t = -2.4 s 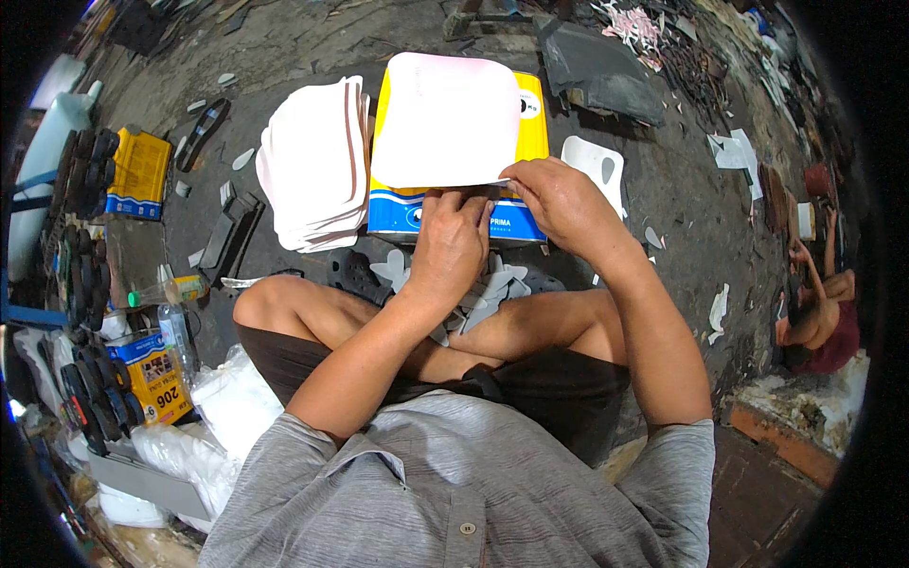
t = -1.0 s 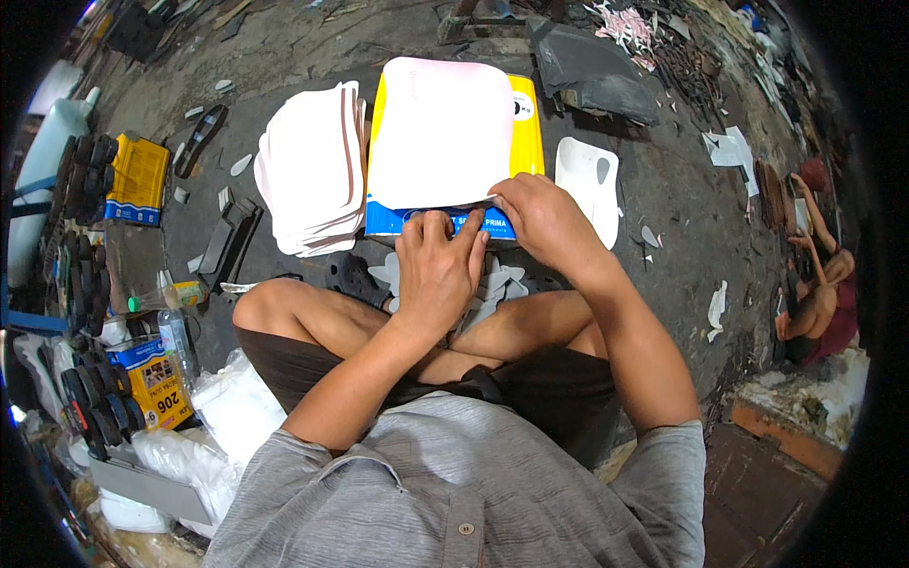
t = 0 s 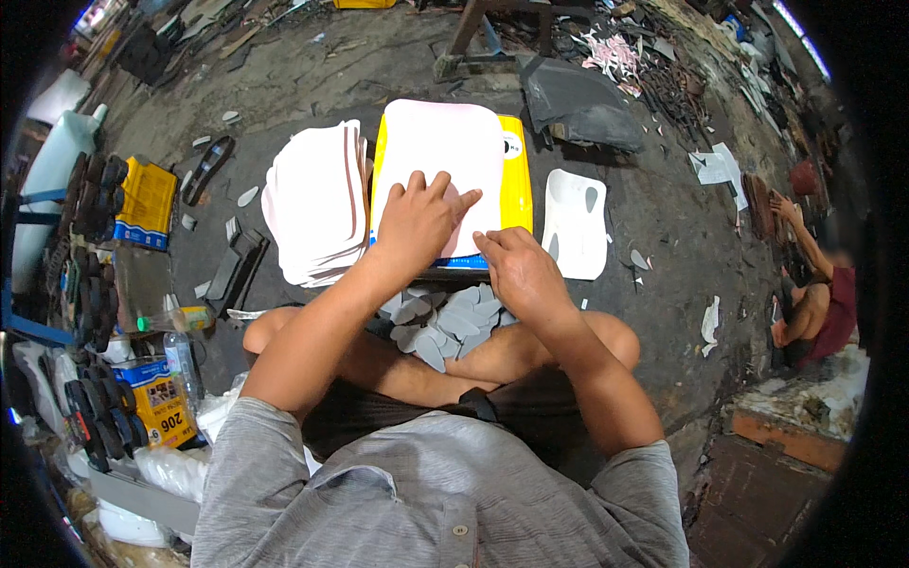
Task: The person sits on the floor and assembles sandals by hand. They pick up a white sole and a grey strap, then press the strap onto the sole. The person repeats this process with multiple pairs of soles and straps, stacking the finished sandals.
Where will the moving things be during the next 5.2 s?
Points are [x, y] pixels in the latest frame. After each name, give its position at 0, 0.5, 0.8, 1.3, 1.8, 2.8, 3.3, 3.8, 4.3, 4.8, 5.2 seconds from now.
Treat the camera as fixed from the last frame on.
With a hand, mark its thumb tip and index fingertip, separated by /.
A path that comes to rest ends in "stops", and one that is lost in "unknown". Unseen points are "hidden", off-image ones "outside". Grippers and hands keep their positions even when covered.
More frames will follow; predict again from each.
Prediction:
pink-white sole sheet: [443, 163] [506, 74] [529, 178] [459, 156] [459, 156] [437, 163] [427, 166] [428, 166] [425, 174] [426, 164] [425, 173]
grey teardrop patch: hidden hidden hidden hidden [481, 287] [469, 261] [462, 246] [464, 227] [463, 225] [461, 223] [458, 236]
left hand: [445, 215]/[475, 191] [481, 328]/[485, 300] [480, 322]/[481, 299] [456, 296]/[457, 278] [450, 315]/[446, 290] [437, 253]/[439, 235] [458, 267]/[454, 248] [469, 255]/[468, 240] stops
right hand: [493, 259]/[480, 237] [591, 130]/[588, 103] [518, 20]/[532, 18] [453, 295]/[452, 269] [501, 280]/[497, 266] [470, 237]/[476, 226] [486, 224]/[484, 210] [486, 209]/[482, 203] [483, 226]/[480, 221] [488, 207]/[487, 203] [483, 222]/[481, 216]

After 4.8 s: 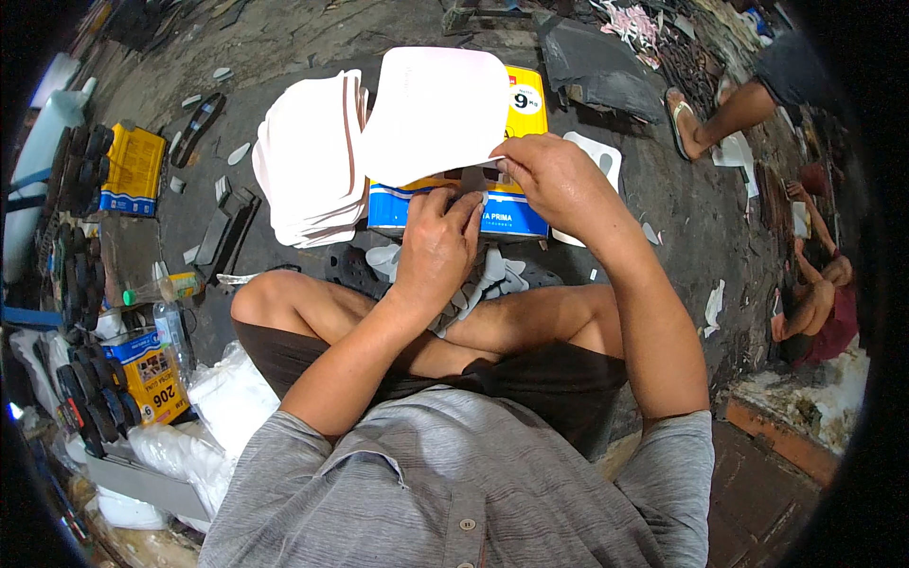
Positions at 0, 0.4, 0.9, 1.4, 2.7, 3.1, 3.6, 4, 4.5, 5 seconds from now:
pink-white sole sheet: [436, 114] [435, 124] [436, 121] [436, 129] [454, 128] [621, 140] [606, 165] stops
pink-white sole sheet: [304, 151] [304, 151] [304, 151] [304, 151] [304, 151] [301, 144] [302, 81] outside [458, 109] [459, 108]
grey teardrop patch: hidden hidden hidden hidden hidden [636, 108] [603, 141] stops
grey teardrop patch: [473, 180] [470, 195] [470, 189] hidden hidden [608, 180] [583, 202] stops
left hand: [479, 211]/[478, 197] [480, 210]/[477, 198] [479, 213]/[475, 200] [473, 234]/[472, 214] [372, 123]/[397, 85] [363, 165]/[332, 150] [282, 74]/[283, 68] [465, 271]/[465, 258] [468, 256]/[461, 252] [450, 292]/[439, 278]
right hand: [505, 165]/[503, 160] [497, 181]/[494, 174] [500, 176]/[498, 171] [491, 198]/[488, 192] [516, 216]/[506, 187] [601, 203]/[609, 197] [374, 174]/[412, 98] outside [503, 221]/[510, 209] [469, 296]/[463, 280]

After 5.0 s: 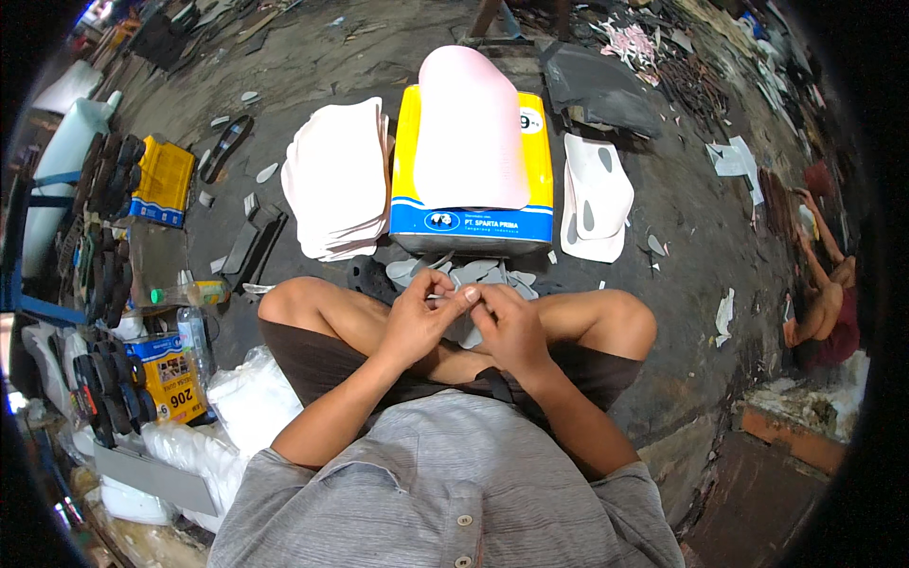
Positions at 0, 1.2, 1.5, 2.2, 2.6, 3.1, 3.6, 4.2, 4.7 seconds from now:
grey teardrop patch: [457, 295] hidden hidden [483, 196] stops
left hand: [463, 297]/[454, 285] [489, 225]/[483, 213] [489, 228]/[485, 215] [455, 208]/[469, 172] [471, 220]/[475, 182] [492, 217]/[490, 206] stops
right hand: [481, 302]/[476, 287] [501, 196]/[496, 182] [510, 209]/[506, 195] [514, 186]/[513, 178] [519, 168]/[517, 160] [515, 187]/[510, 179] [514, 191]/[510, 184] [516, 187]/[512, 181] [518, 179]/[515, 174]

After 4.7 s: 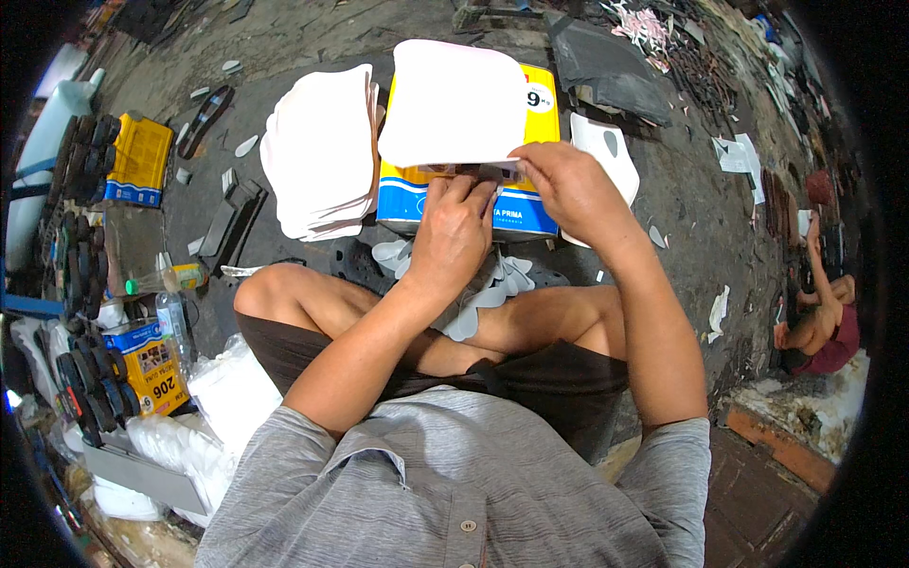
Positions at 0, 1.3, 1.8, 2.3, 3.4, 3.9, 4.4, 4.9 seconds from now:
pink-white sole sheet: [454, 105] [454, 126] [458, 111] [643, 89] [488, 105] [462, 104] [454, 106] [450, 137]
left hand: [493, 200]/[493, 188] [475, 232]/[485, 201] [458, 159]/[491, 134] [484, 301]/[493, 284] [471, 249]/[468, 239] [459, 180]/[463, 159] [456, 255]/[436, 255] [451, 273]/[441, 242]
right hand: [525, 164]/[521, 157] [511, 212]/[499, 193] [507, 219]/[494, 192] [753, 50]/[738, 22] [561, 171]/[551, 131] [515, 183]/[511, 160] [499, 169]/[509, 168] [474, 277]/[481, 261]

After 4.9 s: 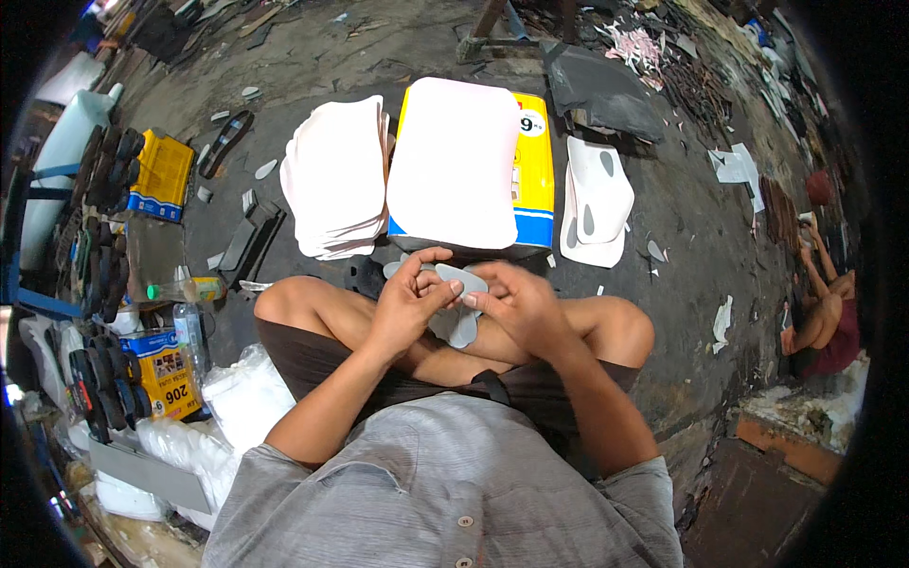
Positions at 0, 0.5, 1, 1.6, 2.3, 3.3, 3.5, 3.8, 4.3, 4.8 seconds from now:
pink-white sole sheet: [453, 162] [452, 157] [455, 137] [458, 127] [452, 137] [453, 143] [452, 145] stops
grey teardrop patch: [460, 280] [473, 282] [466, 253] [456, 213] [486, 205] hidden hidden hidden hidden hidden
left hand: [456, 285]/[447, 258] [464, 288]/[461, 267] [489, 228]/[478, 215] [440, 189]/[440, 136] [491, 233]/[488, 212] [494, 227]/[487, 217] [492, 229]/[485, 220] [492, 238]/[487, 224] [485, 256]/[483, 238] [455, 228]/[486, 201]
right hand: [476, 287]/[483, 274] [502, 233]/[496, 209] [514, 199]/[513, 187] [512, 179]/[506, 165] [518, 186]/[511, 181] [516, 200]/[512, 196] [511, 205]/[508, 196] [510, 210]/[505, 202] [508, 224]/[504, 218] [505, 239]/[500, 224]

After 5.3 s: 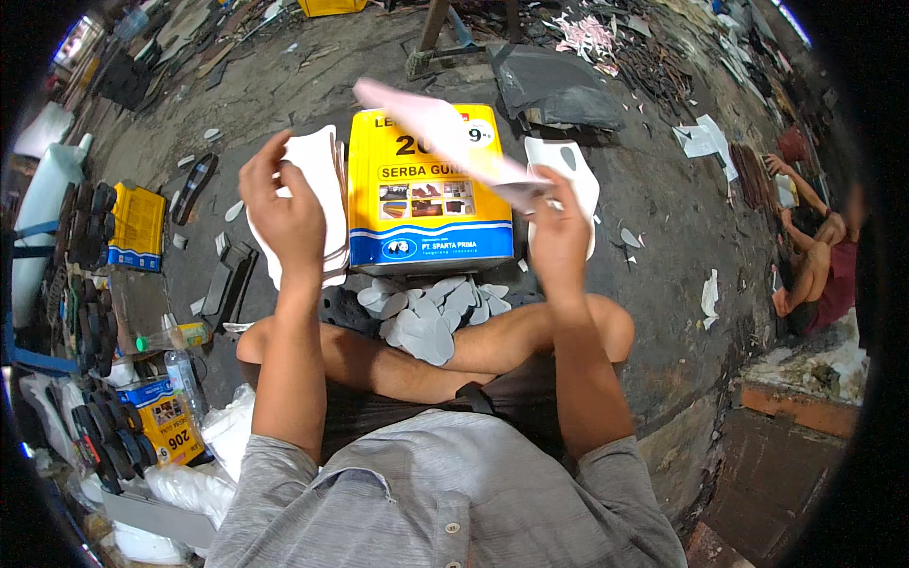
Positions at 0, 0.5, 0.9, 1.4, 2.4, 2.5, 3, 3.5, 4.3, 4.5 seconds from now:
pink-white sole sheet: [452, 139] [552, 171] [555, 180] stops
pink-white sole sheet: [315, 177] [315, 177] [287, 187] [293, 198] [224, 155] [259, 139] [420, 172] [416, 175] [416, 177] [411, 152]
grey teardrop patch: hidden hidden hidden hidden hidden hidden hidden [418, 323] [465, 291] [469, 266]
left hand: [308, 168]/[304, 141] [340, 213]/[334, 210] [305, 219]/[317, 221] [293, 212]/[293, 201] [154, 127]/[166, 106] [189, 119]/[201, 98] [382, 206]/[352, 184] [419, 312]/[411, 302] [452, 304]/[449, 297] [453, 251]/[453, 240]
right hand: [539, 201]/[537, 173] [554, 205]/[566, 195] [288, 211]/[306, 195] [332, 209]/[334, 212] [309, 162]/[289, 170] [340, 125]/[307, 138] [471, 206]/[497, 182] [447, 335]/[452, 313] [471, 244]/[472, 227] [477, 201]/[476, 190]

